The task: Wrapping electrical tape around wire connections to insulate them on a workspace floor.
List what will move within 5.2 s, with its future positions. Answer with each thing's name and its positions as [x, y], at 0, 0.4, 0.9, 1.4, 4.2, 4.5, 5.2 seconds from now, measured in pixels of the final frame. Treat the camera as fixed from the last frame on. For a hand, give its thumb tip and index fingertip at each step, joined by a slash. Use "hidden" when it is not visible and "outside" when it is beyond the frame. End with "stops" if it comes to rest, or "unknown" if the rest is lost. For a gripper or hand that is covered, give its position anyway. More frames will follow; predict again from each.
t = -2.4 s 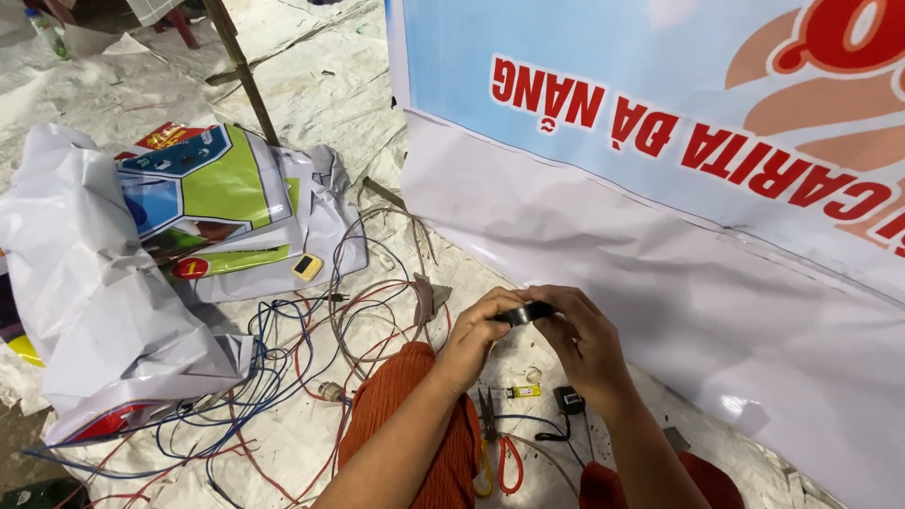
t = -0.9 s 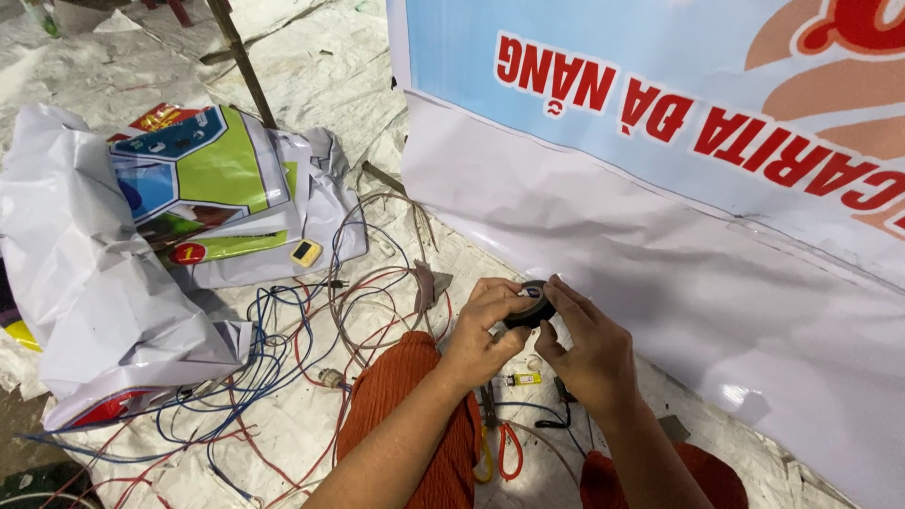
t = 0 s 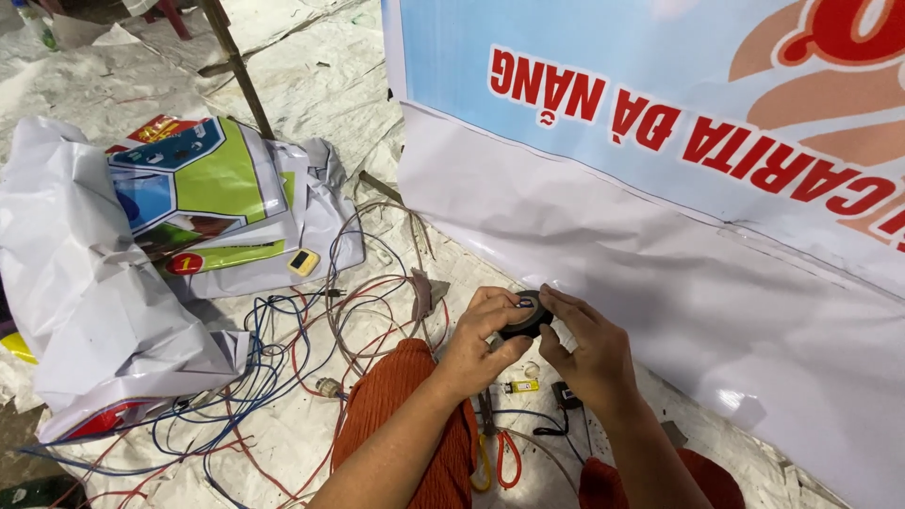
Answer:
black electrical tape roll: [525, 314] [533, 313] [535, 315] [528, 310] [562, 302] [536, 321] [533, 319]
left hand: [535, 339]/[535, 315] [536, 344]/[549, 323] [536, 349]/[550, 324] [536, 337]/[537, 315] unknown
right hand: [545, 326]/[539, 296] [559, 331]/[557, 294] [560, 321]/[556, 302] [549, 317]/[545, 297] [567, 325]/[559, 312] [546, 344]/[547, 312] [555, 338]/[540, 308]

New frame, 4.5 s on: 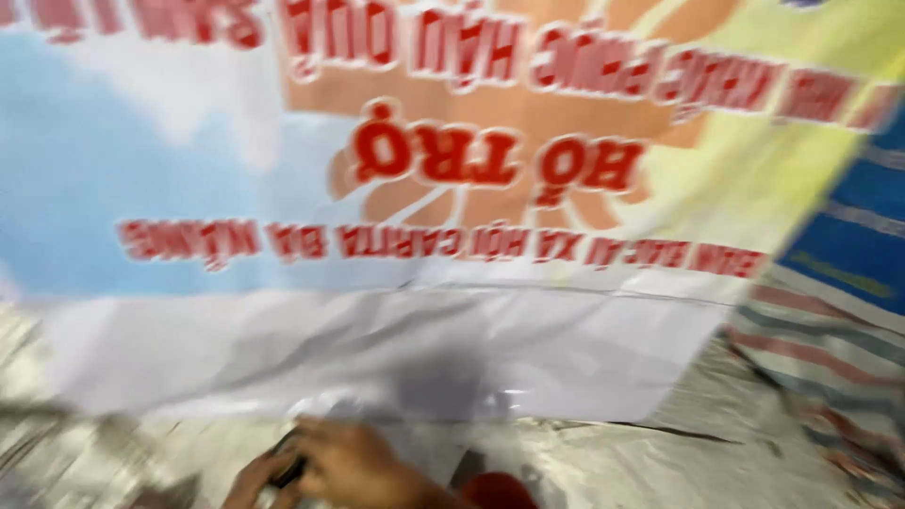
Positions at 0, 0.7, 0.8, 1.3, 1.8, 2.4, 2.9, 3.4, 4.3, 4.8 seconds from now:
black electrical tape roll: [287, 458] [279, 460] [277, 462] [279, 462] [280, 459] [284, 459] [272, 460] [269, 475] [206, 480] [268, 458]
right hand: [307, 475]/[295, 442] [311, 465]/[280, 445] [311, 463]/[280, 445] [310, 458]/[280, 443] [313, 454]/[284, 444] [311, 449]/[288, 436] [303, 442]/[274, 424] [284, 469]/[266, 453] outside/[250, 461] [295, 456]/[277, 416]

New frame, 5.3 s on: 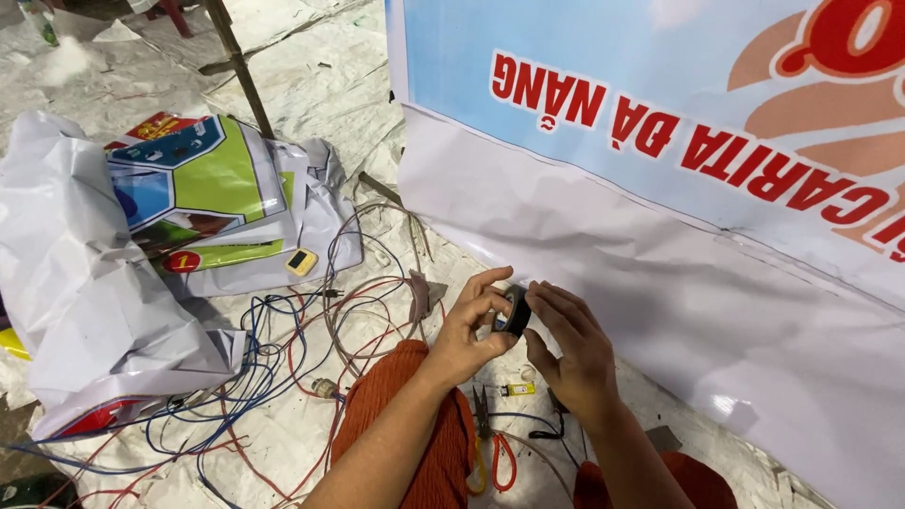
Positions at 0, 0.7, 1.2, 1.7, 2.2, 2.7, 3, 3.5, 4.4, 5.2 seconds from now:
right hand: [524, 331]/[528, 295] [532, 338]/[532, 308] [534, 332]/[531, 307] [528, 324]/[526, 316] stops

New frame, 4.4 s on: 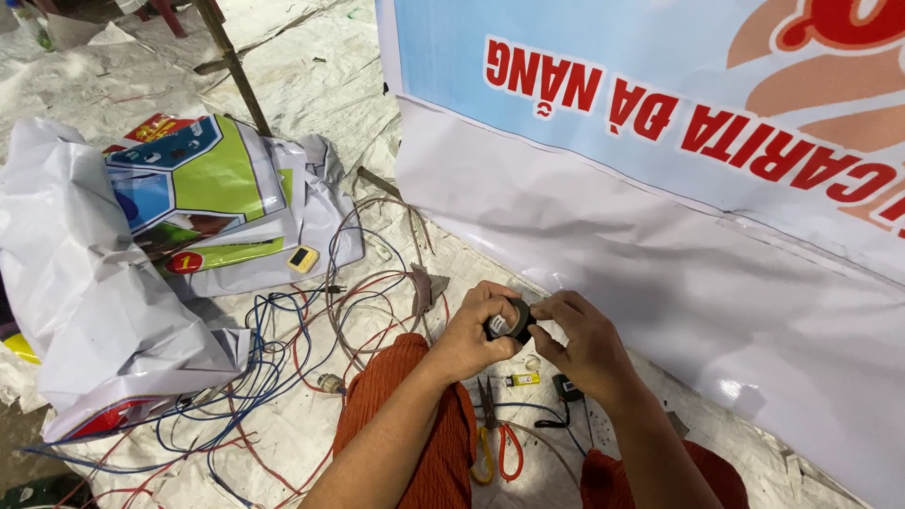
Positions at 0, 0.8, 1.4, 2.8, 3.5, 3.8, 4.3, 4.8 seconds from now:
black electrical tape roll: [508, 322] [509, 321] [509, 319] [508, 316] [510, 317] [512, 316] stops
right hand: [535, 326]/[535, 319] [536, 317]/[533, 316] [539, 318]/[533, 309] [537, 319]/[530, 308] [536, 317]/[533, 306] stops

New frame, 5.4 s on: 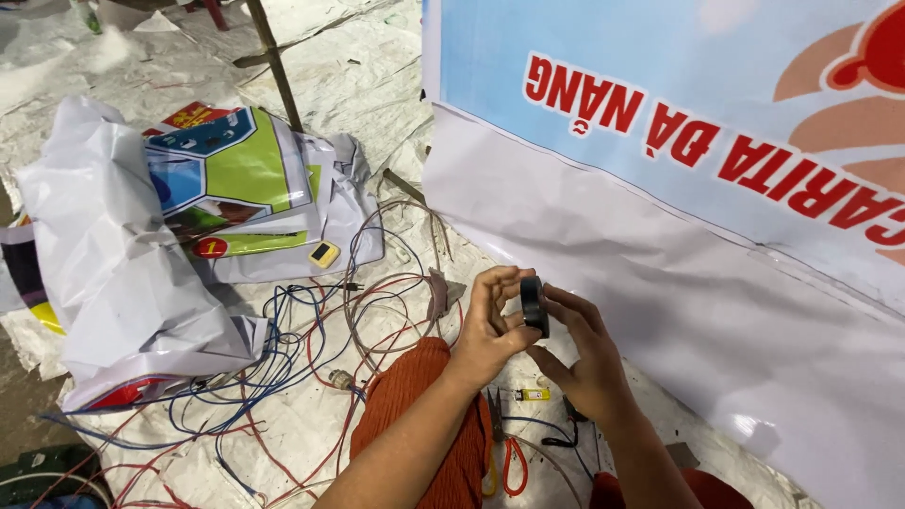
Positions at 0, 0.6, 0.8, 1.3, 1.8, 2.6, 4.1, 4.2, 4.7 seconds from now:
black electrical tape roll: [533, 305] [537, 326] [540, 328] stops
left hand: [534, 333]/[516, 276] [512, 328]/[525, 311] [517, 332]/[525, 317] [516, 327]/[528, 316] [525, 329]/[527, 320] [516, 326]/[525, 319] [522, 324]/[523, 309] stops
right hand: [534, 353]/[542, 302] [547, 353]/[542, 318] [543, 342]/[537, 318] [542, 338]/[541, 318] stops

